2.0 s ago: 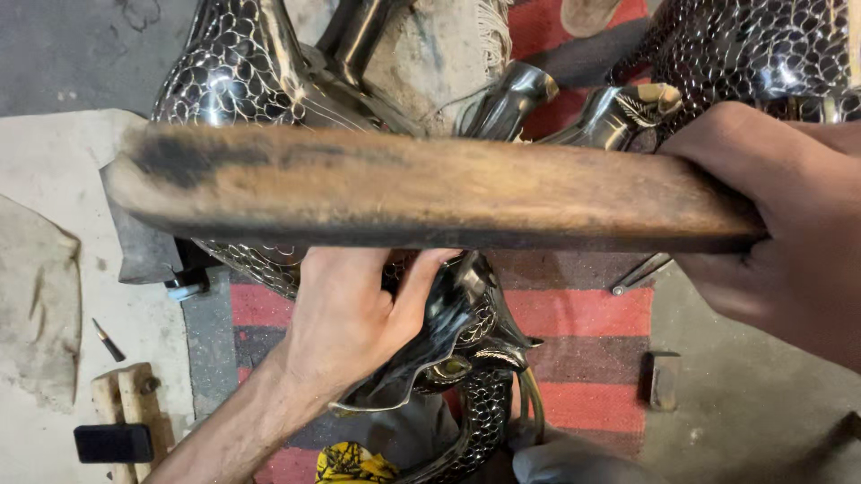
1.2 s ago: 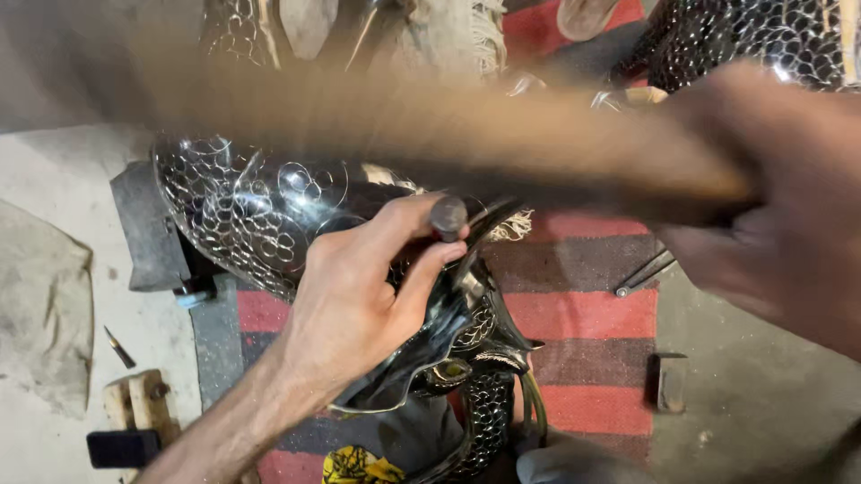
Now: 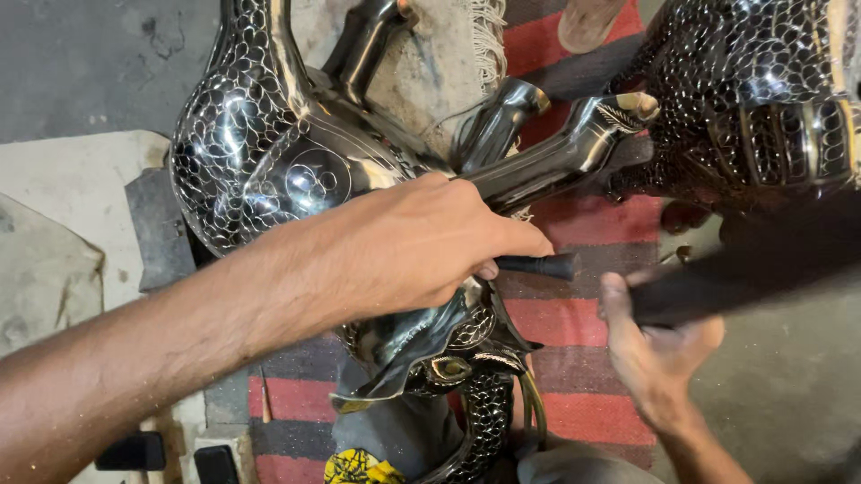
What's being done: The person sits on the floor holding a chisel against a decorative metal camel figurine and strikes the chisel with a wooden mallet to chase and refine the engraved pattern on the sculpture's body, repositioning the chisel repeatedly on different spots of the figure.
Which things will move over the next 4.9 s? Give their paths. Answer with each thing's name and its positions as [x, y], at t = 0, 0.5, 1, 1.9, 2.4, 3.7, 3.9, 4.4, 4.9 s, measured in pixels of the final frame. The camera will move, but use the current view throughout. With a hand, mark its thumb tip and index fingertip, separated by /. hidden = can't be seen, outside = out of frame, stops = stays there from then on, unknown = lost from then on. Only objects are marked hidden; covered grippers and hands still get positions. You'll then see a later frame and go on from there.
wooden mallet stick: [753, 266] [677, 217] [704, 137] [785, 191] [672, 232] [640, 394] [674, 293] [588, 275] [586, 280]
dark steel chisel: [527, 265] [565, 273] [482, 232] [537, 236] [558, 267] [537, 321] [556, 326] [468, 419] outside
engraved black metal elephant figurine: [363, 211] [363, 211] [363, 211] [363, 211] [363, 211] [363, 211] [363, 211] [322, 278] [370, 240]
left hand: [452, 253]/[544, 244] [486, 285]/[556, 257] [473, 259]/[477, 207] [486, 258]/[539, 213] [476, 261]/[557, 246] [508, 301]/[540, 315] [498, 297]/[594, 311] [420, 438]/[446, 449] [411, 442]/[399, 461]
right hand: [609, 282]/[638, 287] [588, 297]/[607, 288] [674, 258]/[713, 238] [649, 253]/[668, 255] [582, 285]/[606, 274] [560, 300]/[572, 306] [561, 306]/[573, 306] [518, 375]/[525, 332] [504, 382]/[533, 348]

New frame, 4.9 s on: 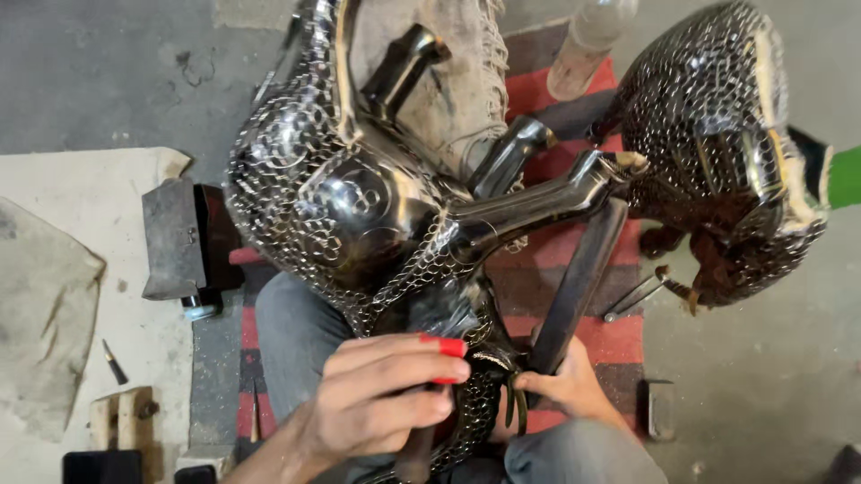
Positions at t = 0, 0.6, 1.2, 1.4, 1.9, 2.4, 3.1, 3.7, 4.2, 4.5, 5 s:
wooden mallet stick: [580, 285] [598, 298] [604, 360] [632, 319] [728, 357] [721, 363] [728, 293] [599, 168] [573, 126] [742, 149] [588, 104]
dark steel chisel: [417, 450] [396, 419] [542, 194] [554, 212] [570, 269] [565, 274] [564, 244] [511, 190] [484, 198] [483, 187] [476, 194]
engraved black metal elephant figurine: [400, 231] [389, 232] [376, 225] stops
left hand: [444, 390]/[439, 396] [439, 375]/[419, 369] [514, 228]/[543, 183] [521, 231]/[577, 201] [510, 253]/[576, 251] [509, 259]/[572, 267] [485, 233]/[570, 229] [502, 214]/[513, 168] [488, 222]/[485, 182] [487, 216]/[479, 175] [489, 218]/[475, 182]
right hand: [508, 381]/[534, 351] [531, 369]/[544, 343] [551, 340]/[562, 337] [574, 342]/[585, 342] [620, 329]/[644, 341] [614, 313]/[644, 318] [638, 285]/[665, 294] [668, 222]/[670, 217] [639, 196]/[634, 165] [665, 196]/[659, 163] [643, 185]/[633, 145]

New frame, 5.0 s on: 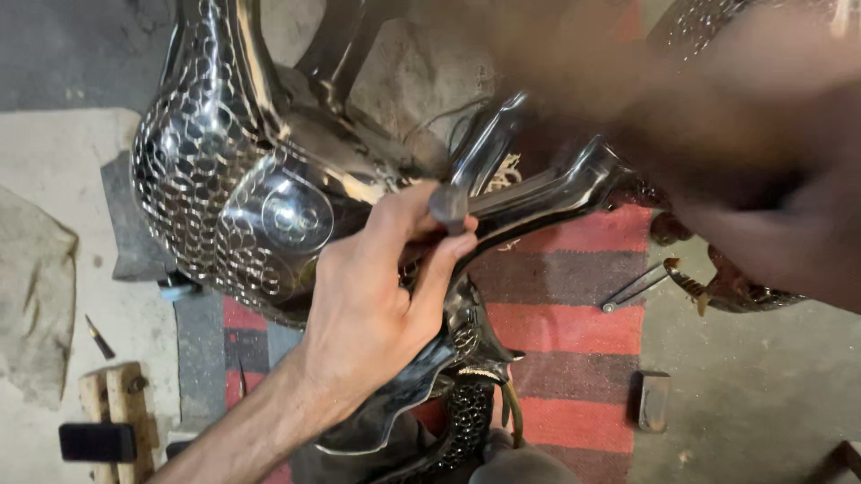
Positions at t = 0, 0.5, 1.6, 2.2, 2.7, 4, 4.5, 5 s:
wooden mallet stick: [605, 81] [498, 161] [761, 318] [726, 422] [743, 323] [741, 364] [771, 225] [518, 179]
dark steel chisel: [448, 211] [481, 232] [565, 293] [551, 327] [596, 332] [531, 303] [506, 259] [439, 250]
left hand: [465, 241]/[447, 197] [478, 257]/[481, 210] [469, 260]/[572, 262] [485, 286]/[556, 303] [483, 297]/[569, 300] [454, 275]/[562, 279] [452, 271]/[514, 239] [443, 265]/[443, 225]
right hand: [670, 196]/[663, 142] [666, 214]/[699, 168] [635, 302]/[653, 310] [611, 322]/[634, 341] [615, 329]/[630, 328] [617, 321]/[624, 345] [670, 280]/[701, 269] [657, 242]/[688, 198]

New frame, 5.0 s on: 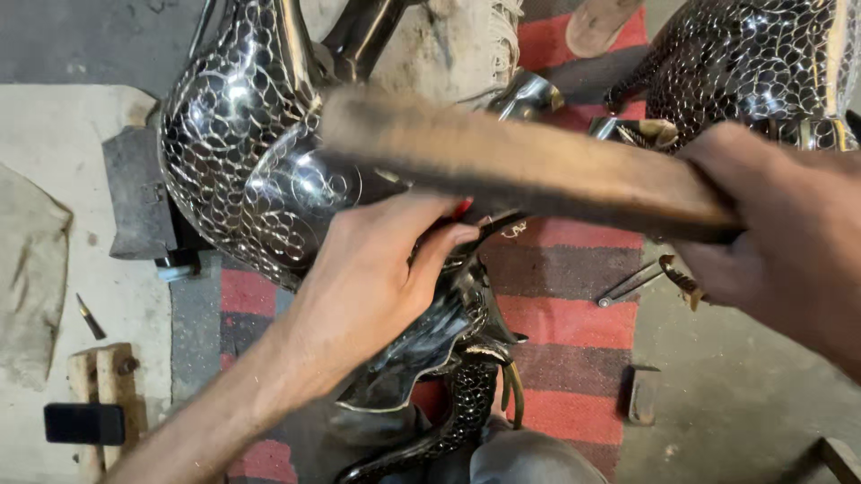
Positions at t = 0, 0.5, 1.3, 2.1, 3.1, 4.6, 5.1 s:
wooden mallet stick: [531, 164] [407, 138] [800, 96] [572, 210] [717, 395] [535, 207] [523, 176]
dark steel chisel: [464, 219] [448, 211] [482, 210] hidden [548, 307] hidden [463, 233]
left hand: [466, 235]/[469, 195] [455, 237]/[445, 201] [478, 236]/[475, 183] [490, 260]/[513, 234] [489, 270]/[555, 291] [470, 248]/[466, 217] [475, 243]/[468, 215]
right hand: [663, 226]/[694, 183] [649, 202]/[656, 139] [687, 220]/[704, 190] [697, 267]/[715, 236] [593, 301]/[622, 317] [698, 239]/[717, 192] [683, 238]/[725, 187]

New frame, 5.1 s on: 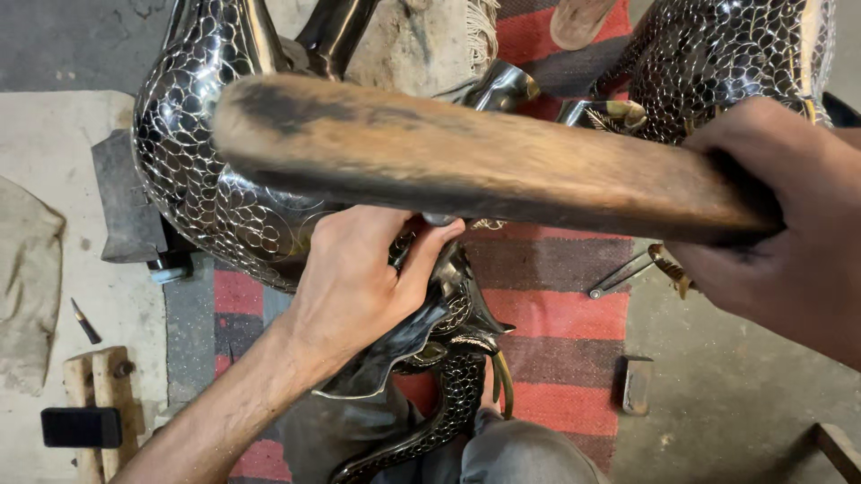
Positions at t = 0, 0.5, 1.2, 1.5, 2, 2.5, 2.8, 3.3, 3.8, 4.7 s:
wooden mallet stick: [498, 161] [518, 95] [587, 200] [699, 229] [729, 337] [684, 341] [651, 269] [732, 304] [634, 273] [753, 334]
dark steel chisel: [437, 219] [453, 218] [526, 224] [542, 244] [545, 279] [545, 289] [552, 268] [548, 267] [602, 270] [558, 235]
left hand: [450, 228]/[441, 200] [449, 234]/[449, 204] [483, 241]/[527, 206] [463, 238]/[543, 222] [488, 244]/[555, 260] [476, 258]/[522, 268] [478, 247]/[554, 262] [477, 256]/[539, 260] [494, 249]/[569, 246] [491, 238]/[582, 224]
right hand: [657, 216]/[694, 162] [652, 215]/[687, 140] [649, 257]/[671, 225] [620, 268]/[653, 259] [585, 287]/[607, 294] [550, 288]/[563, 286] [559, 287]/[578, 283] [587, 302]/[603, 305] [568, 306]/[595, 299] [642, 298]/[660, 304]

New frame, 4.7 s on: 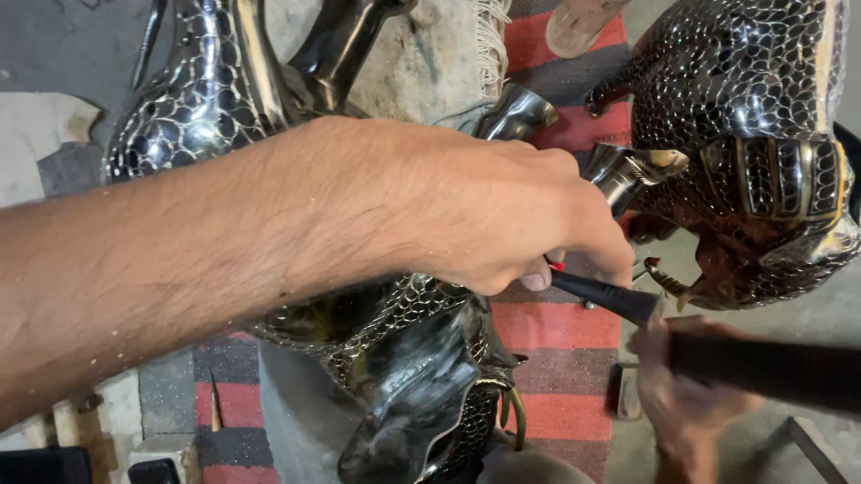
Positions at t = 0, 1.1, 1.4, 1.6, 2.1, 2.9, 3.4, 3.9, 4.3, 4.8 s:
wooden mallet stick: [770, 370] [692, 210] [602, 138] [565, 129] [550, 80] [482, 111] [458, 92] [854, 239] [792, 199] outside
dark steel chisel: [599, 293] [565, 233] [546, 211] [518, 200] [506, 180] [460, 194] [455, 199] [527, 221] [559, 269] [576, 285]
left hand: [528, 297]/[620, 279] [531, 257]/[588, 211] [511, 241]/[549, 184] [501, 235]/[520, 174] [487, 227]/[494, 165] [472, 237]/[452, 182] [470, 248]/[452, 193] [521, 262]/[528, 201] [535, 278]/[567, 247] [527, 293]/[572, 277]
right hand: [656, 329]/[675, 336] [663, 257]/[696, 244] [673, 238]/[716, 216] [680, 228]/[701, 181] [670, 169]/[711, 104] [663, 170]/[659, 65] [653, 170]/[656, 81] [751, 290]/[773, 261] [729, 269]/[737, 272] [721, 302]/[759, 301]

